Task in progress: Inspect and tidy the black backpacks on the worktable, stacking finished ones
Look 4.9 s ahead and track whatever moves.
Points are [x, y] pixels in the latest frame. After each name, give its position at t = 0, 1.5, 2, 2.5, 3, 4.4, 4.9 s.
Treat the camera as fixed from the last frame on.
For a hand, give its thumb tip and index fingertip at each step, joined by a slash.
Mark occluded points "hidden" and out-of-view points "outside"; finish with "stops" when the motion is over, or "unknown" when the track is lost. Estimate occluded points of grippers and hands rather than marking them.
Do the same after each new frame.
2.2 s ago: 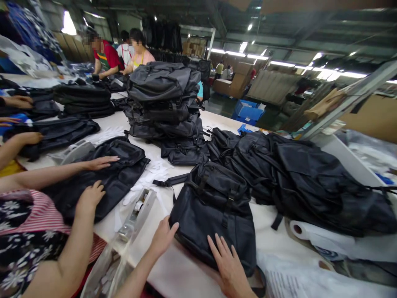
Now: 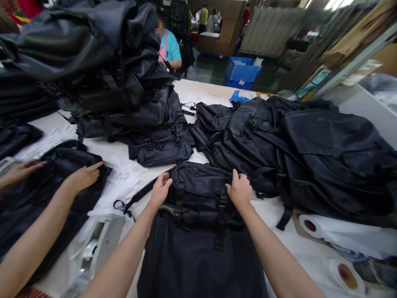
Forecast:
left hand: [171, 181]/[170, 179] [175, 226]/[173, 224] [172, 235]/[172, 233] [179, 226]/[175, 230] [181, 221]/[180, 231] [184, 231]/[190, 219] [217, 195]/[215, 197]
right hand: [227, 184]/[230, 173] [187, 180]/[186, 184] [188, 177]/[185, 182] [185, 177]/[183, 181] [185, 177]/[185, 180] [187, 203]/[183, 195] [222, 231]/[222, 231]

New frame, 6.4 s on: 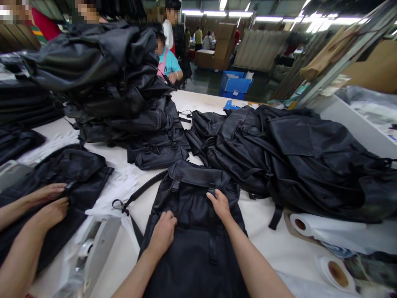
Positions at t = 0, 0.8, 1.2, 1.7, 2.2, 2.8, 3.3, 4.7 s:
black backpack with buckled flap: [192, 238] [194, 228] [194, 220] [194, 217] [191, 213] [194, 218] [193, 238] [188, 237]
left hand: [172, 226]/[177, 229] [184, 196]/[189, 185] [177, 158]/[174, 165] [178, 159]/[176, 165] [176, 169]/[177, 159] [177, 219]/[179, 201] [168, 252]/[178, 236] [161, 219]/[158, 212]

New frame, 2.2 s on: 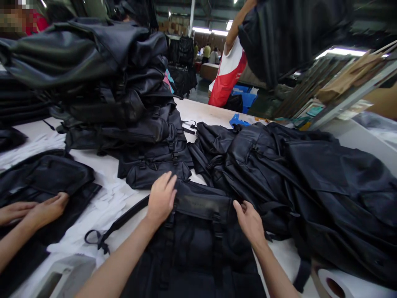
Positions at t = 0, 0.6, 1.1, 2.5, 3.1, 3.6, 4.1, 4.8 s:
black backpack with buckled flap: [192, 263] [195, 265] outside [185, 293] [189, 293] [190, 296] [190, 285] [192, 286]
left hand: [176, 194]/[179, 181] [172, 265]/[177, 239] outside/[171, 297] [150, 265]/[148, 253] [162, 245]/[159, 252] [155, 252]/[149, 261] [162, 240]/[159, 239] [163, 235]/[161, 235]
right hand: [232, 203]/[238, 199] [210, 223]/[211, 204] [210, 257]/[211, 234] [162, 265]/[163, 241] [166, 261]/[165, 238] [163, 263]/[163, 241] [167, 260]/[167, 238] [188, 268]/[189, 247]

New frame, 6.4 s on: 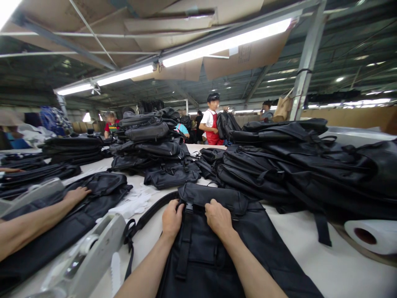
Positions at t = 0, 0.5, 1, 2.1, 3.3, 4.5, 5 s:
black backpack with buckled flap: [214, 252] [215, 253] [212, 254] [226, 234] [203, 239] [205, 240] [203, 248]
left hand: [182, 204]/[183, 202] [179, 204]/[179, 209] [180, 191]/[182, 188] [256, 207]/[255, 201] unknown
right hand: [210, 210]/[208, 213] [219, 217]/[216, 220] unknown

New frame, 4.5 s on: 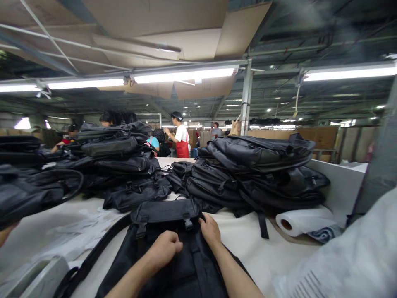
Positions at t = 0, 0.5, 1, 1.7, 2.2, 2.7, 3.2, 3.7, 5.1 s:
black backpack with buckled flap: [171, 265] [168, 275] [169, 275] [170, 271] [167, 276] [174, 297] outside outside [160, 289]
left hand: [178, 246]/[175, 250] [171, 275]/[167, 279] [164, 271]/[166, 278] [170, 243]/[169, 245] [170, 267]/[167, 264] [166, 254]/[171, 238] outside outside outside
right hand: [201, 220]/[199, 214] [201, 219]/[200, 215] [199, 217]/[200, 213] [199, 215]/[200, 211] [196, 215]/[197, 214] [201, 231]/[199, 228] outside outside unknown

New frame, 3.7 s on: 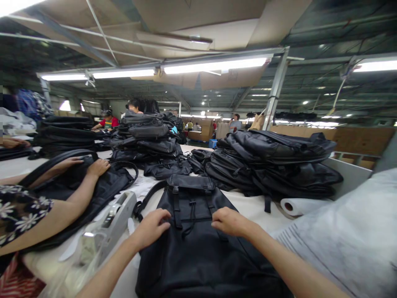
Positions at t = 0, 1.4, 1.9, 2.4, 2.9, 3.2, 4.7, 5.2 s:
black backpack with buckled flap: [197, 233] [193, 216] [194, 221] [192, 214] [192, 211] [193, 211] [195, 209] [195, 203]
left hand: [167, 224]/[173, 218] [175, 220]/[177, 227] [176, 224]/[182, 214] [176, 227]/[183, 227] [175, 226]/[182, 227] [175, 225]/[181, 227] [180, 189]/[181, 181] [180, 191]/[180, 183]

